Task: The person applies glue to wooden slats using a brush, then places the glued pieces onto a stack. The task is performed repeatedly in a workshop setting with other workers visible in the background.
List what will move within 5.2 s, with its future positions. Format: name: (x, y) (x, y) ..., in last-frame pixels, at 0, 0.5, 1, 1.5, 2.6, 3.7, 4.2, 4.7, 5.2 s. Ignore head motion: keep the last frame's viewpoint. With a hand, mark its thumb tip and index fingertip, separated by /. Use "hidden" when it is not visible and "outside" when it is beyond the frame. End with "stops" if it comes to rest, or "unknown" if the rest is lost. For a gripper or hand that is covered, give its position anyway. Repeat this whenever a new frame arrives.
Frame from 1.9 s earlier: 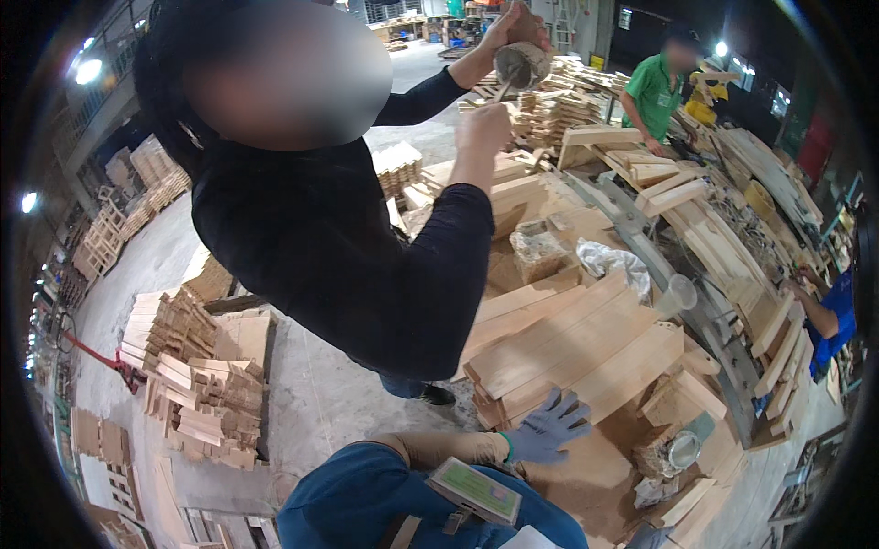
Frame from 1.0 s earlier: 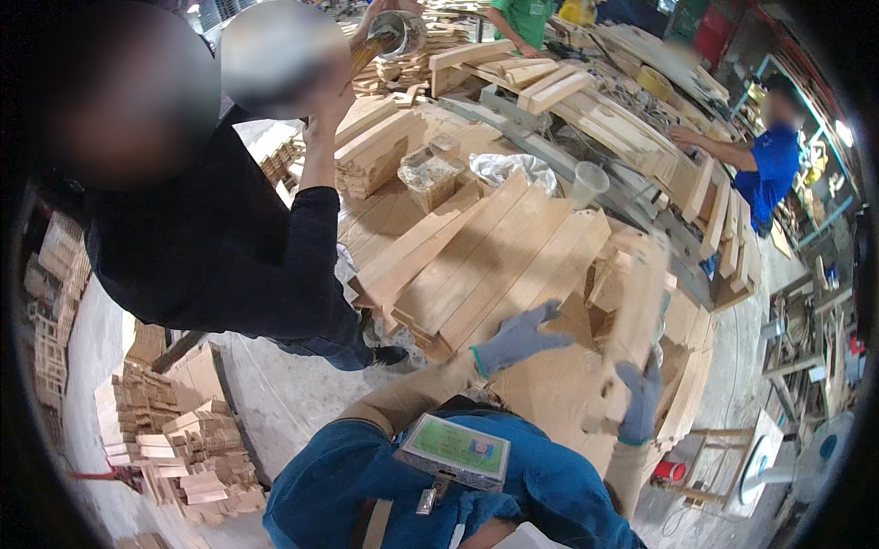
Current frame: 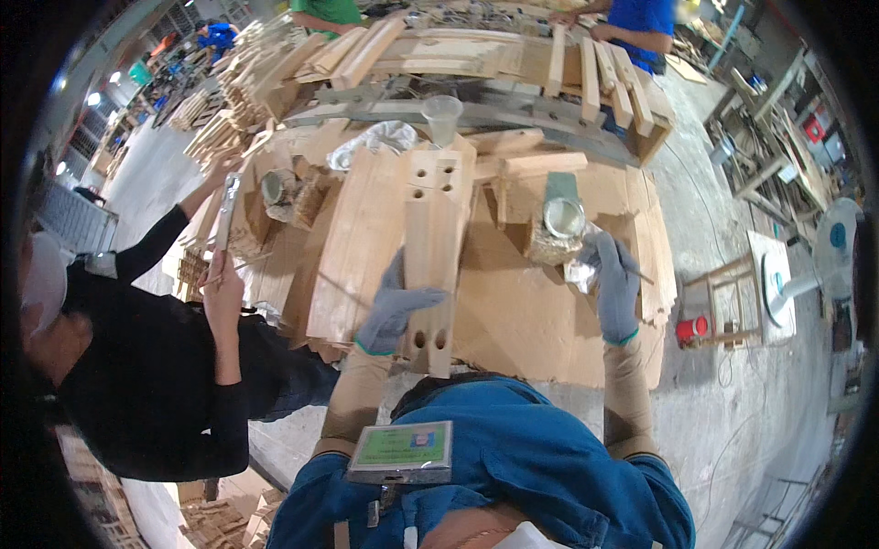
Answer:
pair of drilled wooden slats: (433, 258) (387, 301) (382, 306) (390, 303) (425, 306) (416, 320) (400, 324) stops
thin glue brush: (621, 265) (593, 224) (593, 229) (592, 229) (594, 223) (516, 244) (460, 242) (420, 175) (412, 175)
left hand: (437, 297)/(422, 247) (384, 343)/(380, 307) (382, 347)/(377, 310) (392, 349)/(392, 306) (421, 348)/(409, 285) (415, 372)/(405, 291) (405, 368)/(395, 290) (401, 365)/(385, 294) (396, 375)/(380, 302)
right hand: (599, 244)/(590, 233) (585, 222)/(588, 223) (598, 227)/(595, 221) (589, 225)/(589, 225) (603, 216)/(595, 219) (504, 251)/(520, 244) (489, 235)/(496, 235) (381, 220)/(407, 209) (387, 213)/(407, 206)

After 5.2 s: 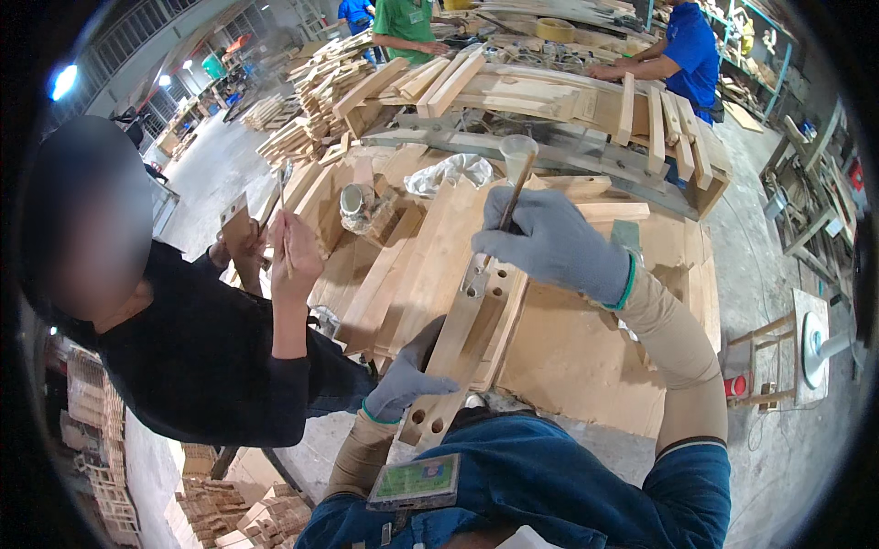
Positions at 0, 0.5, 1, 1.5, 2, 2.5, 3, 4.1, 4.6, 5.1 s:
pair of drilled wooden slats: (463, 343) (437, 342) (428, 342) (439, 340) (446, 329) (451, 328) (451, 332) (451, 332) (457, 326) (492, 326)
thin glue brush: (510, 209) (501, 227) (498, 279) (515, 269) (666, 265) (648, 279) (646, 279) (649, 284) (647, 292) (614, 271)
left hand: (458, 389)/(452, 321) (439, 389)/(428, 324) (431, 389)/(415, 322) (444, 387)/(434, 318) (445, 371)/(443, 331) (450, 365)/(444, 327) (449, 364)/(444, 332) (448, 367)/(446, 333) (458, 363)/(453, 326) (485, 371)/(478, 309)
right hand: (484, 239)/(502, 235) (509, 208)/(520, 216) (486, 288)/(498, 282) (514, 283)/(526, 277) (656, 258)/(656, 262) (640, 276)/(643, 276) (655, 283)/(656, 283) (651, 280)/(651, 281) (649, 290)/(649, 290) (649, 273)/(643, 274)

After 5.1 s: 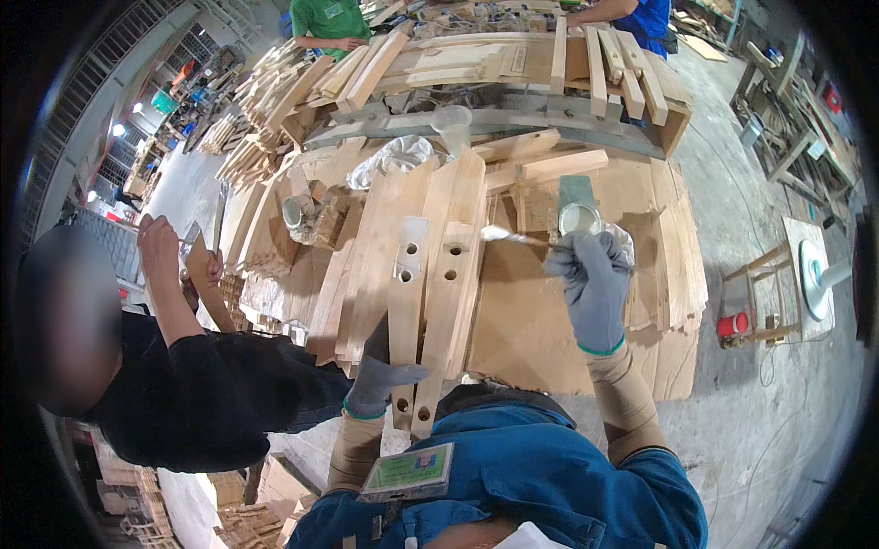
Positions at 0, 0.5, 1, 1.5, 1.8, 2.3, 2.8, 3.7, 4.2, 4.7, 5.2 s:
pair of drilled wooden slats: (426, 324) (415, 334) (405, 330) (409, 330) (409, 329) (414, 335) (409, 326) (391, 333) (395, 335) (385, 347) (399, 317)
thin glue brush: (543, 244) (531, 252) (509, 276) (474, 202) (469, 198) (462, 190) (495, 226) (505, 246) (480, 251) (423, 284) (528, 243)
left hand: (426, 372)/(409, 308) (418, 381)/(399, 310) (407, 382)/(390, 308) (407, 382)/(392, 309) (411, 383)/(393, 308) (414, 384)/(396, 309) (409, 373)/(392, 301) (389, 380)/(386, 310) (392, 389)/(382, 309) (387, 393)/(372, 313) (407, 365)/(392, 298)
right hand: (587, 239)/(580, 242) (537, 249)/(548, 248) (512, 285)/(528, 278) (439, 216)/(460, 223) (426, 235)/(463, 235) (417, 236)/(466, 225) (523, 191)/(534, 200) (496, 251)/(515, 253) (491, 276)/(510, 283) (430, 302)/(439, 302) (511, 246)/(516, 246)

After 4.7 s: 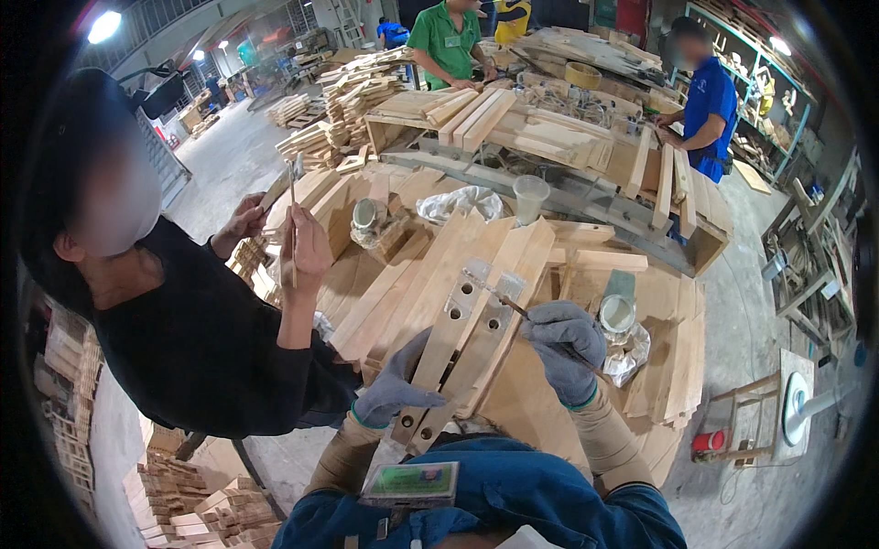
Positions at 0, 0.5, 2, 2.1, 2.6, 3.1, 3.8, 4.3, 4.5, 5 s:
pair of drilled wooden slats: (452, 362) (468, 341) (596, 179) (620, 157) (635, 161) stops
thin glue brush: (529, 317) (602, 311) hidden hidden (698, 334) (628, 349) (509, 363) (514, 361) (517, 358) (507, 352)
angle-cut wooden slat: hidden hidden hidden hidden hidden (523, 313) (504, 309) (518, 298) stops
left hand: (443, 403)/(442, 330) (462, 384)/(462, 323) (593, 188)/(591, 174) (621, 160)/(616, 153) (621, 201)/(605, 183) (459, 355)/(433, 322) (448, 421)/(452, 405) (466, 416)/(471, 406) (428, 408)/(423, 394) (451, 418)/(448, 406)
right hand: (526, 333)/(540, 334) (587, 311)/(594, 310) (653, 176)/(664, 166) (675, 230)/(688, 208) (684, 336)/(696, 321) (615, 360)/(623, 339) (479, 365)/(500, 349) (499, 357)/(511, 349) (500, 355)/(527, 342) (491, 354)/(507, 340)

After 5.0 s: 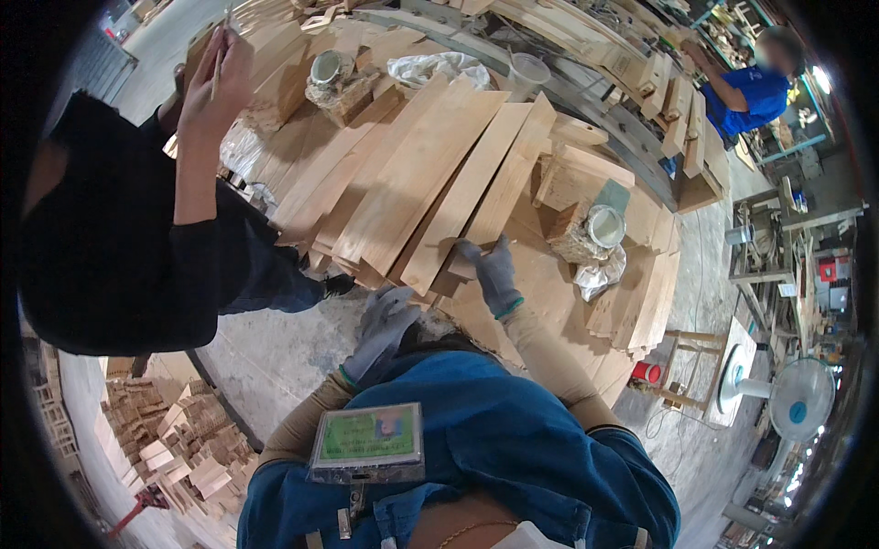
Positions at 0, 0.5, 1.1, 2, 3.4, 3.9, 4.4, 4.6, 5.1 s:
thin glue brush: (483, 246) hidden hidden (500, 268) hidden hidden hidden hidden (424, 263)
angle-cut wooden slat: (508, 181) (517, 185) (516, 187) (508, 196) (585, 241) (562, 215) (540, 216) (525, 205) (456, 164)
angle-cut wooden slat: (466, 196) (476, 184) (452, 200) (409, 177) (417, 169) (417, 169) (417, 169) (413, 168) (415, 155)
angle-cut wooden slat: hidden hidden hidden (442, 187) (499, 198) (500, 204) (506, 181) stops
left hand: (415, 320)/(411, 304) (454, 249)/(446, 210) (401, 227)/(436, 220) (372, 214)/(370, 181) (459, 244)/(487, 226) (462, 269)/(469, 227) (391, 216)/(359, 180) (381, 241)/(355, 192) (382, 236)/(378, 194)
right hand: (465, 246)/(484, 231) (489, 248)/(489, 238) (484, 256)/(489, 244) (480, 256)/(489, 241) (570, 320)/(569, 292) (550, 291)/(546, 270) (540, 297)/(539, 270) (527, 286)/(528, 259) (405, 269)/(440, 231)

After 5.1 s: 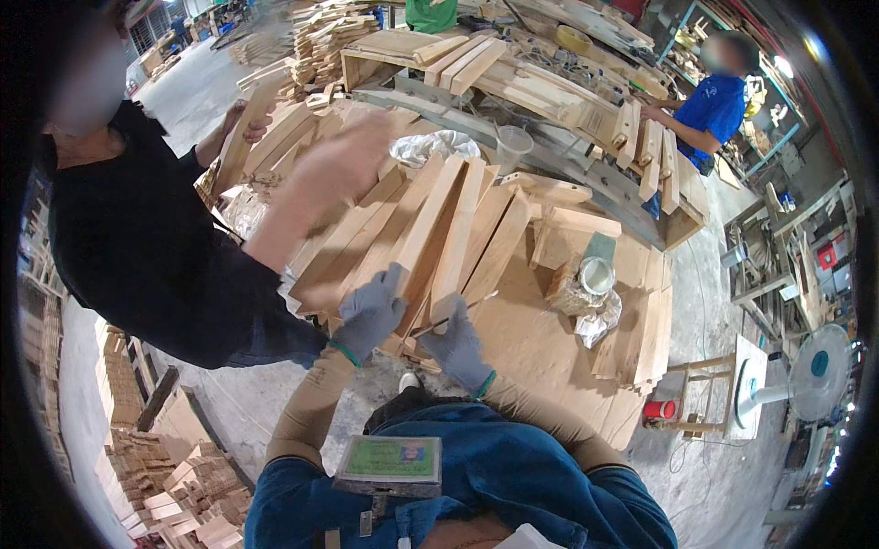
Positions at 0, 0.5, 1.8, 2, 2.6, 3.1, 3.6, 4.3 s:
thin glue brush: (437, 325) hidden (515, 289) (495, 334) (551, 367) (595, 393) (626, 298) (619, 299)
angle-cut wooden slat: (459, 236) (450, 240) (464, 244) (463, 284) (526, 341) (446, 292) (455, 326) (470, 340)
angle-cut wooden slat: (424, 231) (432, 237) (446, 239) (443, 284) (503, 348) (441, 285) (470, 301) (493, 320)
left hand: (398, 303)/(393, 266) (401, 359)/(397, 312) (415, 339)/(422, 320) (430, 316)/(441, 304) (529, 381)/(521, 340) (414, 339)/(429, 281) (410, 370)/(430, 324) (443, 400)/(445, 356)
right hand: (421, 331)/(448, 296) (434, 330)/(440, 318) (447, 327)/(473, 294) (452, 363)/(490, 318) (490, 451)/(542, 412) (602, 409)/(603, 390) (628, 299)/(627, 300) (625, 300)/(624, 296)

